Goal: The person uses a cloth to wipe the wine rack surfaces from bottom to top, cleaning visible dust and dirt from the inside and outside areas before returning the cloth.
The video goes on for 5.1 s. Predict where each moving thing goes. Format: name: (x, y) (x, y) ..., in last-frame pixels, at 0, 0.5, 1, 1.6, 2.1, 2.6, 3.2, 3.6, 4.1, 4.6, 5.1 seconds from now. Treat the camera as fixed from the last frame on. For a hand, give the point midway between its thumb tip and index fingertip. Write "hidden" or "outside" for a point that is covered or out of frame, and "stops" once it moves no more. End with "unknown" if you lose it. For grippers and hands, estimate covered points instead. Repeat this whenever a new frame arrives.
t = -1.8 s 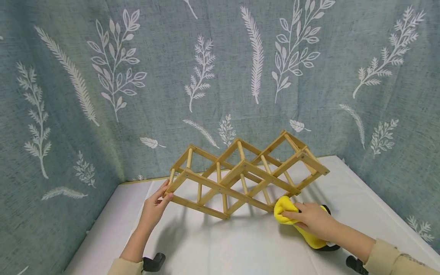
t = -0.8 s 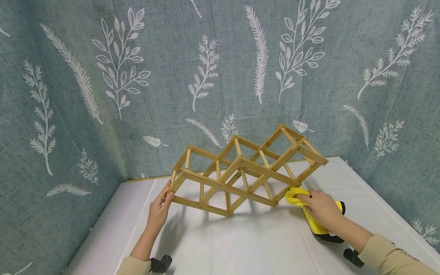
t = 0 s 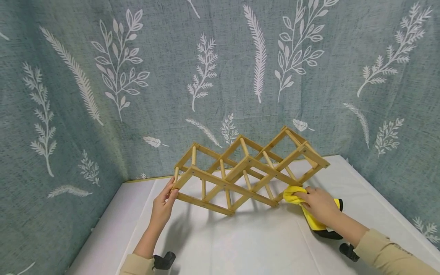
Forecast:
yellow cloth with black trim: (311, 209) (300, 214) (322, 200) (330, 192) (331, 191) (338, 185) (314, 170) (331, 173) (309, 167) (269, 215) (249, 218)
right hand: (290, 200) (282, 208) (303, 193) (311, 183) (312, 182) (323, 169) (301, 154) (315, 155) (296, 150) (252, 198) (231, 210)

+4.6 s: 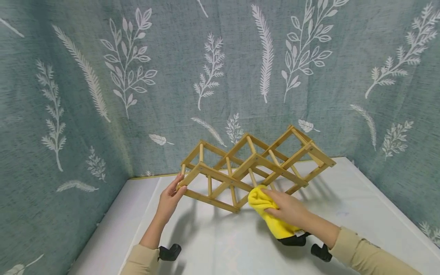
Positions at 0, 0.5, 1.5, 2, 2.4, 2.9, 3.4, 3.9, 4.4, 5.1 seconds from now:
yellow cloth with black trim: (274, 215) (253, 217) (275, 210) (283, 201) (285, 200) (311, 178) (304, 189) (317, 198) (306, 200) (272, 185)
right hand: (257, 198) (235, 209) (256, 196) (268, 187) (269, 186) (298, 165) (292, 173) (304, 181) (289, 187) (260, 173)

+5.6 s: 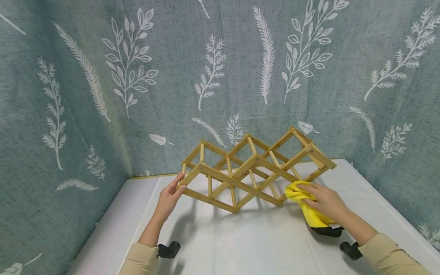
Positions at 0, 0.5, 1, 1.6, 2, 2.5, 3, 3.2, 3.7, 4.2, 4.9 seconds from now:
yellow cloth with black trim: (311, 206) (264, 180) (288, 224) (276, 212) (257, 207) (226, 194) (242, 205) (275, 218) (274, 216) (232, 197) (238, 224)
right hand: (292, 192) (251, 167) (266, 209) (259, 200) (242, 193) (212, 179) (230, 190) (257, 203) (257, 204) (220, 184) (221, 210)

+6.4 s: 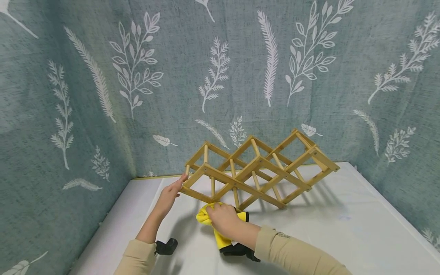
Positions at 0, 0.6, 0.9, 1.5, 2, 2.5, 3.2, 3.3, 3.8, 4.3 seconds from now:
wooden lattice wine rack: (258, 173) (258, 174) (258, 173) (258, 174) (257, 173) (256, 175) (267, 185) (267, 186) (266, 194) (264, 200)
yellow cloth with black trim: (222, 228) (254, 228) (276, 215) (329, 152) (330, 159) (338, 170) (340, 220) (335, 225) (309, 252) (271, 264)
left hand: (180, 177) (184, 180) (184, 180) (184, 180) (184, 180) (181, 178) (217, 178) (227, 179) (235, 175) (228, 174)
right hand: (206, 216) (235, 215) (259, 198) (321, 136) (316, 143) (321, 153) (315, 194) (309, 200) (283, 225) outside

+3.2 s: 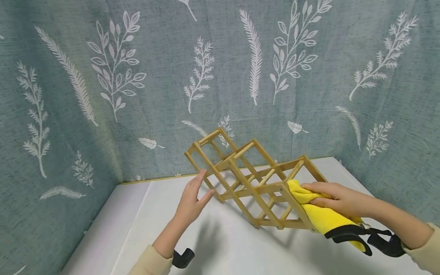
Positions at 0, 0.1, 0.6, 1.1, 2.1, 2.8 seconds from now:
wooden lattice wine rack: (253, 183) (253, 185) (252, 194) (250, 200) (245, 203) (246, 202)
yellow cloth with black trim: (323, 215) (319, 220) (294, 248) (256, 263) (270, 252) (301, 235)
left hand: (204, 179) (213, 179) (222, 175) (215, 174) (213, 168) (215, 168)
right hand: (299, 191) (294, 197) (269, 223) outside outside (271, 229)

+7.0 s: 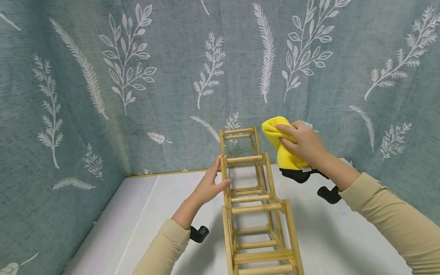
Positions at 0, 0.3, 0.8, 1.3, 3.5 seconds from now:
yellow cloth with black trim: (288, 148) (273, 167) (255, 161) (249, 149) (270, 130)
right hand: (268, 139) (253, 159) (234, 157) (229, 142) (248, 121)

